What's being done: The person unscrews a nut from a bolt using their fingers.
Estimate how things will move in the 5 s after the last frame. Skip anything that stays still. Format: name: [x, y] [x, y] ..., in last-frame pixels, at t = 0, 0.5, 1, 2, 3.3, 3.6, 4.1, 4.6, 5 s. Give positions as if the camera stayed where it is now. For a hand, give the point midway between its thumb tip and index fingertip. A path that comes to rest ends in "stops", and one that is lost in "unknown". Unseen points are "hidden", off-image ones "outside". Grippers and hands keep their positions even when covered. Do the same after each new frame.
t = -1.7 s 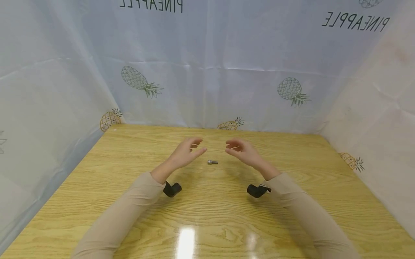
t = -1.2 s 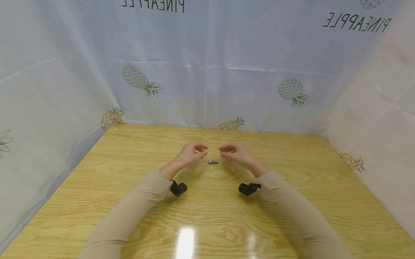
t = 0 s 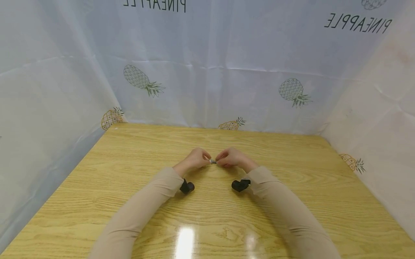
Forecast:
silver metal bolt: [214, 162] [214, 163] [214, 162] [218, 151] stops
small silver nut: [212, 162] [212, 162] [212, 161] [216, 151] stops
left hand: [210, 162] [209, 163] [210, 163] [214, 152] stops
right hand: [216, 163] [216, 165] [216, 164] [221, 152] [216, 151] stops

